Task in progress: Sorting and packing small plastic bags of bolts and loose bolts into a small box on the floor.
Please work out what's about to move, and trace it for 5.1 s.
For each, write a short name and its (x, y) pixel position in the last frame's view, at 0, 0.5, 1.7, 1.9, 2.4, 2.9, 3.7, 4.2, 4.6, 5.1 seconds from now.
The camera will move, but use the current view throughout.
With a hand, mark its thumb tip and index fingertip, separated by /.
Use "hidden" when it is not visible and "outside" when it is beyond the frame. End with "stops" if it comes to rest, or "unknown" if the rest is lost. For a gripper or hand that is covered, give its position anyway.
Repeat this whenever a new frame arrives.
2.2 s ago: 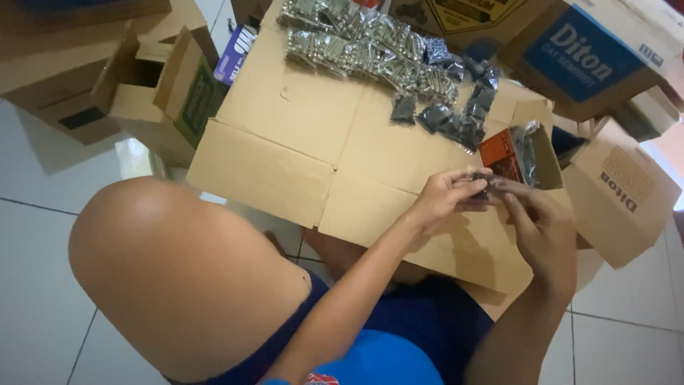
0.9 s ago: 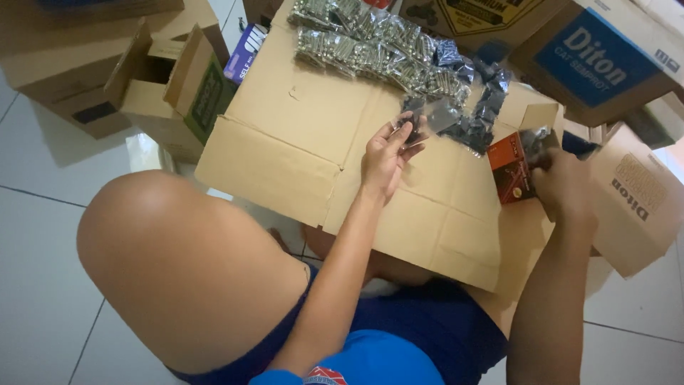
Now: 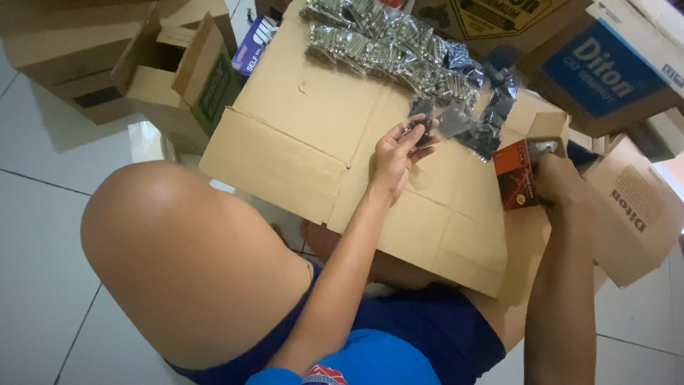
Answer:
small clear plastic bag of black screws: (432, 127) (433, 128) (511, 203) (514, 205) (515, 190) (433, 124) (429, 126) (442, 135) stops
left hand: (418, 130)/(423, 117) (419, 130)/(423, 118) (505, 200)/(517, 185) (507, 201)/(519, 187) (499, 186)/(508, 170) (419, 127)/(423, 110) (414, 126)/(417, 112) (428, 135)/(434, 122) stops
right hand: (534, 175)/(535, 179) (526, 166)/(521, 151) (529, 226)/(530, 214) (539, 219)/(534, 208) (544, 216)/(561, 202) (514, 183)/(525, 168) (563, 175)/(559, 161) (527, 173)/(523, 164) (530, 167)/(525, 160) (522, 175)/(525, 179)

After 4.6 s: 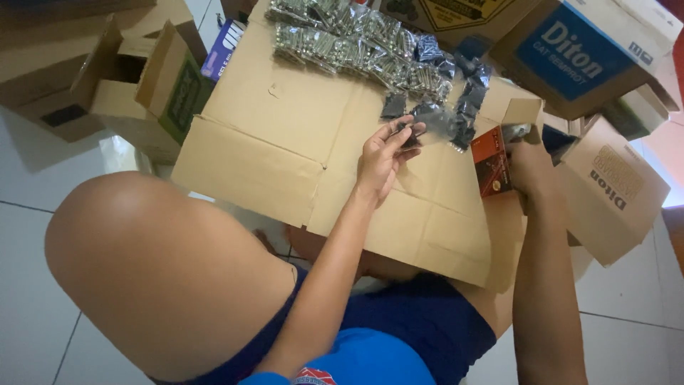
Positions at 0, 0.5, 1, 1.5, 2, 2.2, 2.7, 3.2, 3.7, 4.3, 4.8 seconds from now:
small clear plastic bag of black screws: (419, 132) (420, 131) (419, 130) (448, 151) (453, 167) (456, 169) (454, 166) (452, 167) (452, 166) (453, 167) (457, 169)
left hand: (405, 132)/(410, 118) (404, 132)/(410, 117) (404, 131)/(409, 117) (434, 149)/(439, 132) (449, 165)/(450, 147) stops
right hand: (510, 155)/(505, 148) (504, 163)/(507, 167) (498, 160)/(507, 165) (512, 150)/(518, 141) (478, 176)/(471, 177) (464, 188)/(466, 182) (532, 186)/(534, 172) (502, 177)/(497, 167) (511, 187)/(509, 176) (505, 177)/(507, 170) (509, 157)/(521, 152)

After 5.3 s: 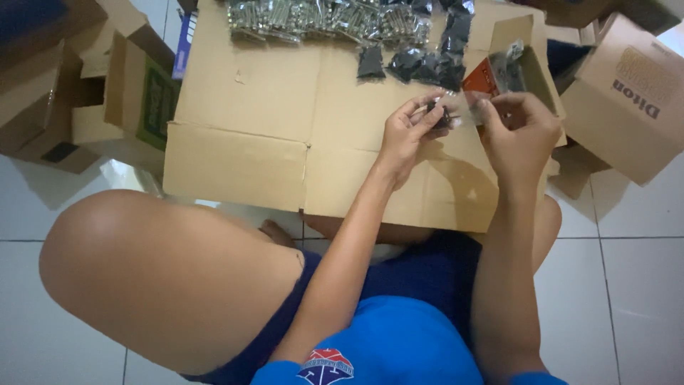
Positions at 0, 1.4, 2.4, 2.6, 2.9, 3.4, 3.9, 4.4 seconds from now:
small clear plastic bag of black screws: (449, 113) (405, 82) (406, 86) (405, 84) (407, 84) (467, 123) (466, 125) (483, 134)
left hand: (440, 107)/(439, 91) (391, 87)/(394, 69) (392, 89)/(395, 73) (392, 88)/(395, 72) (394, 89)/(396, 71) (452, 122)/(460, 108) (457, 121)/(468, 108) (465, 129)/(478, 117)
right hand: (488, 101)/(489, 104) (529, 108)/(510, 99) (508, 100)/(514, 99) (496, 94)/(506, 87) (512, 98)/(512, 85) (517, 114)/(527, 110) (480, 136)/(486, 122) (519, 127)/(508, 121)

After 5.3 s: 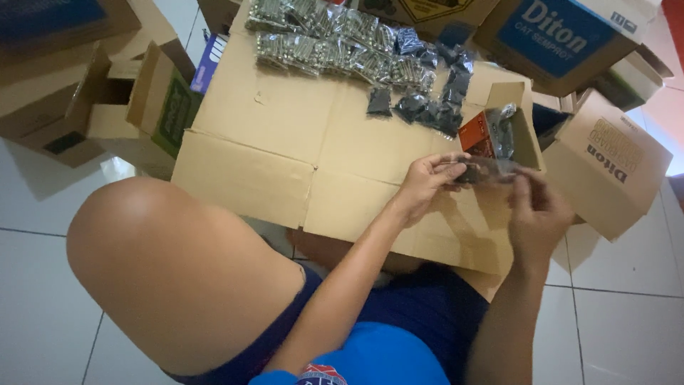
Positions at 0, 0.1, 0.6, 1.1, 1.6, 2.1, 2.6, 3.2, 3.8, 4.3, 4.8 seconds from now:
small clear plastic bag of black screws: (478, 171) (470, 163) (437, 144) (441, 142) (445, 142) (445, 144) (444, 144) (443, 147) (445, 145) stops
left hand: (464, 168)/(464, 158) (455, 159)/(453, 150) (426, 141)/(425, 130) (427, 141)/(428, 130) (429, 143)/(433, 131) (430, 144)/(434, 131) (430, 144)/(435, 131) (428, 146)/(433, 133) (429, 147)/(433, 134) (429, 147)/(432, 134) (433, 150)/(436, 136)
right hand: (521, 176)/(518, 169) (546, 165)/(540, 160) (501, 154)/(501, 158) (503, 151)/(502, 154) (513, 161)/(514, 148) (513, 162)/(510, 161) (515, 159)/(513, 152) (511, 160)/(513, 162) (513, 169)/(517, 171) (509, 169)/(511, 163) (518, 152)/(519, 137)

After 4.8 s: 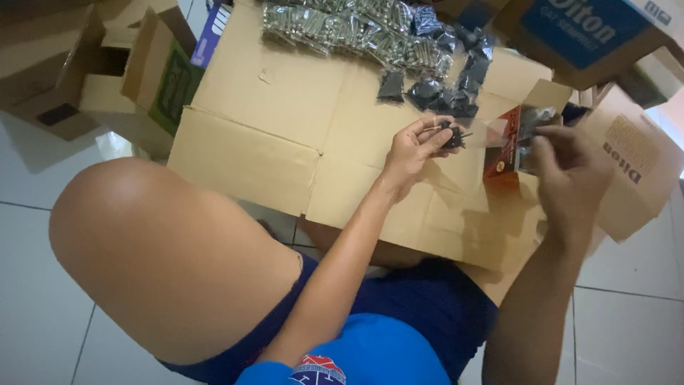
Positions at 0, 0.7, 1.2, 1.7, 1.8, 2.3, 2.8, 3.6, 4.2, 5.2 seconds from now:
right hand: (539, 144)/(542, 128) (509, 147)/(513, 136) (483, 155)/(480, 144) (561, 158)/(555, 145) (558, 164)/(546, 150) (508, 126)/(514, 139) (523, 150)/(521, 160) (512, 138)/(524, 142) (532, 158)/(530, 166) (532, 159)/(530, 160)

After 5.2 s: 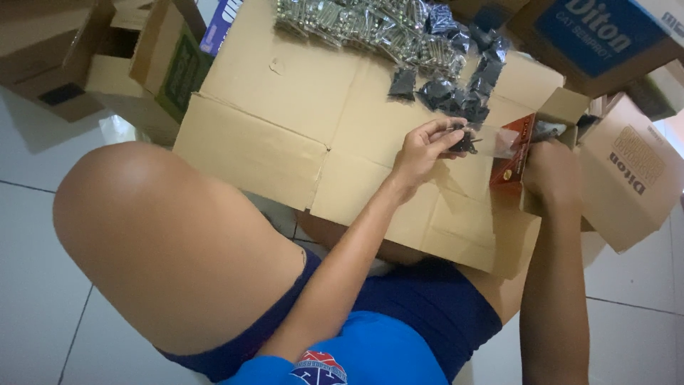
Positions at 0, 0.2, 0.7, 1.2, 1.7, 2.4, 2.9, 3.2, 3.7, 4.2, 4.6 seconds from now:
small clear plastic bag of black screws: (473, 141) (473, 140) (473, 142) (474, 143) (474, 145) (475, 145) (478, 155) (478, 146) (479, 146) (474, 150) (414, 85)
left hand: (458, 136)/(466, 124) (458, 134)/(465, 122) (458, 136)/(465, 124) (460, 137)/(465, 126) (460, 139)/(465, 127) (461, 138)/(468, 128) (464, 143)/(473, 135) (462, 140)/(470, 130) (464, 141)/(471, 129) (466, 142)/(475, 131) (393, 90)/(395, 77)
right hand: (539, 164)/(537, 165) (537, 160)/(533, 163) (537, 167)/(533, 164) (536, 166)/(531, 163) (533, 171)/(523, 162) (601, 134)/(599, 138) (531, 121)/(531, 122) (541, 130)/(541, 131) (515, 142)/(498, 139) (504, 148)/(499, 140) (541, 172)/(531, 156)

